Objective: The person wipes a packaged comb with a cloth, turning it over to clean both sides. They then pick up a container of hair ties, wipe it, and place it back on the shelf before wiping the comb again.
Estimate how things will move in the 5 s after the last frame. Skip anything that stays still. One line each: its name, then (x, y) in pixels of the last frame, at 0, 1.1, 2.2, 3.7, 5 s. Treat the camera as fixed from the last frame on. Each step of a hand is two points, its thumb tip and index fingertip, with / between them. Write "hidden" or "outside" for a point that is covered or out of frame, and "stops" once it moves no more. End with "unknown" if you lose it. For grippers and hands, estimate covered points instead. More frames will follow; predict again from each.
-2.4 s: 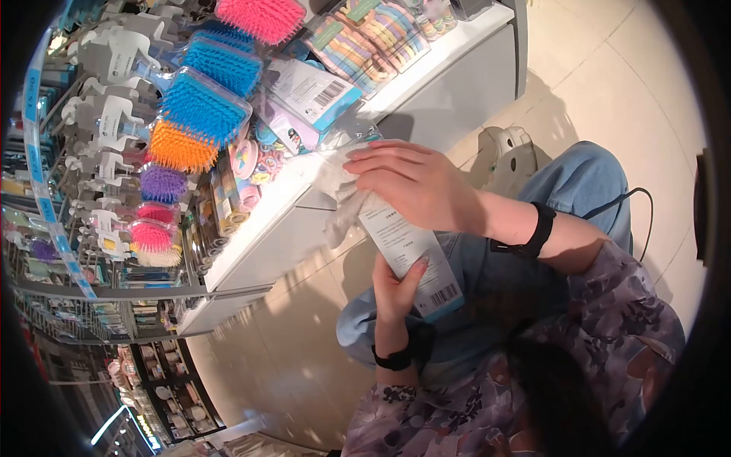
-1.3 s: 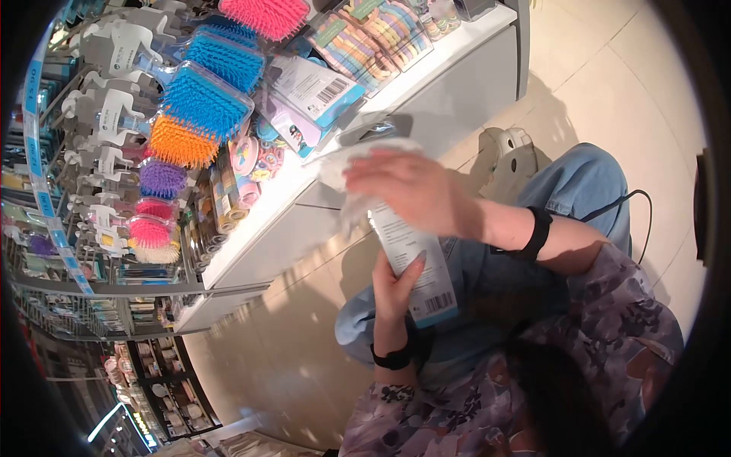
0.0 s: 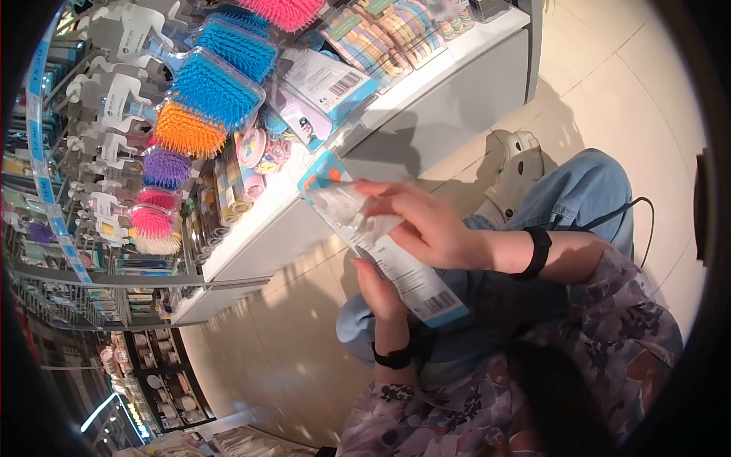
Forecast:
packaged lilac comb: (383, 246) (379, 270) (403, 261) (407, 263) (343, 272)
white wiping cloth: (352, 214) (341, 245) (357, 236) (348, 228) (373, 289)
left hand: (352, 260)/(374, 226) (331, 284)/(346, 235) (357, 268)/(389, 228) (373, 262)/(397, 228) (303, 297)/(320, 244)
right hand: (400, 224)/(373, 214) (375, 259)/(359, 242) (382, 232)/(354, 216) (383, 228)/(348, 208) (389, 286)/(358, 284)

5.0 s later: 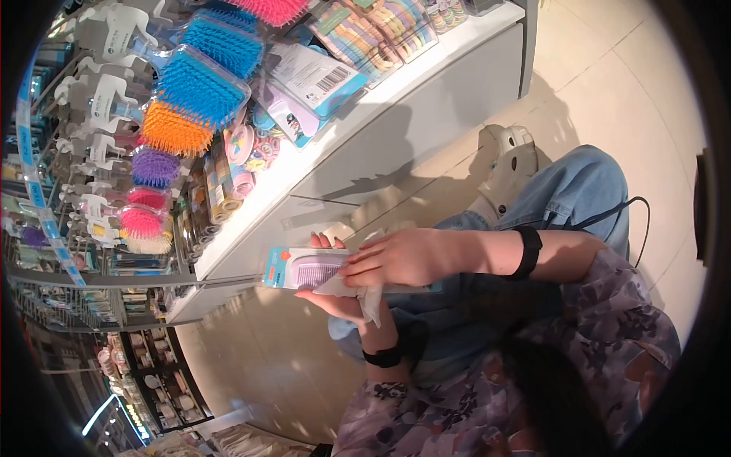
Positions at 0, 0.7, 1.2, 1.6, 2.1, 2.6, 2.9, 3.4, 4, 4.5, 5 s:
packaged lilac comb: (333, 271) (332, 280) (328, 289) (320, 289) (309, 288) (309, 287) (314, 287) (336, 255) (337, 265) (341, 269) (326, 276)
white wiping cloth: (363, 288) (369, 286) (355, 266) (356, 263) (347, 275) (344, 261) (370, 213) (375, 182) (414, 213) (444, 257) (443, 267)
left hand: (293, 296)/(310, 242) (286, 310)/(290, 256) (292, 325)/(281, 263) (336, 274)/(334, 229) (299, 301)/(285, 256) (298, 305)/(286, 257) (297, 310)/(279, 266) (317, 269)/(314, 234) (312, 279)/(312, 250) (311, 279)/(314, 250) (296, 309)/(289, 262)
right hand: (380, 285)/(348, 283) (383, 289)/(347, 275) (381, 263)/(374, 247) (374, 258)/(358, 236) (375, 267)/(336, 259) (374, 253)/(335, 239) (369, 222)/(357, 203) (372, 181)/(354, 173) (389, 167)/(384, 191) (364, 228)/(403, 245) (370, 253)/(394, 255)

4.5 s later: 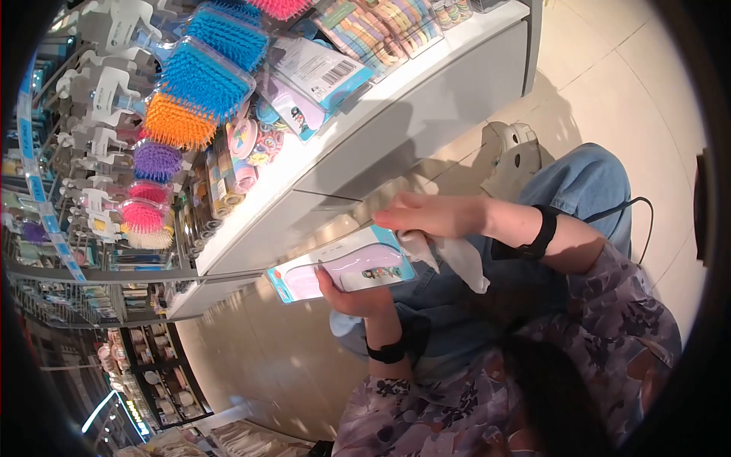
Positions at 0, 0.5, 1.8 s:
packaged lilac comb: (344, 264) (330, 271) (279, 272)
white wiping cloth: (449, 251) (448, 262) (434, 278)
left hand: (314, 273)/(317, 244) (298, 304)/(292, 257) (359, 256)/(354, 238)
right hand: (370, 221)/(408, 239) (375, 247)/(399, 249) (378, 271)/(356, 252)

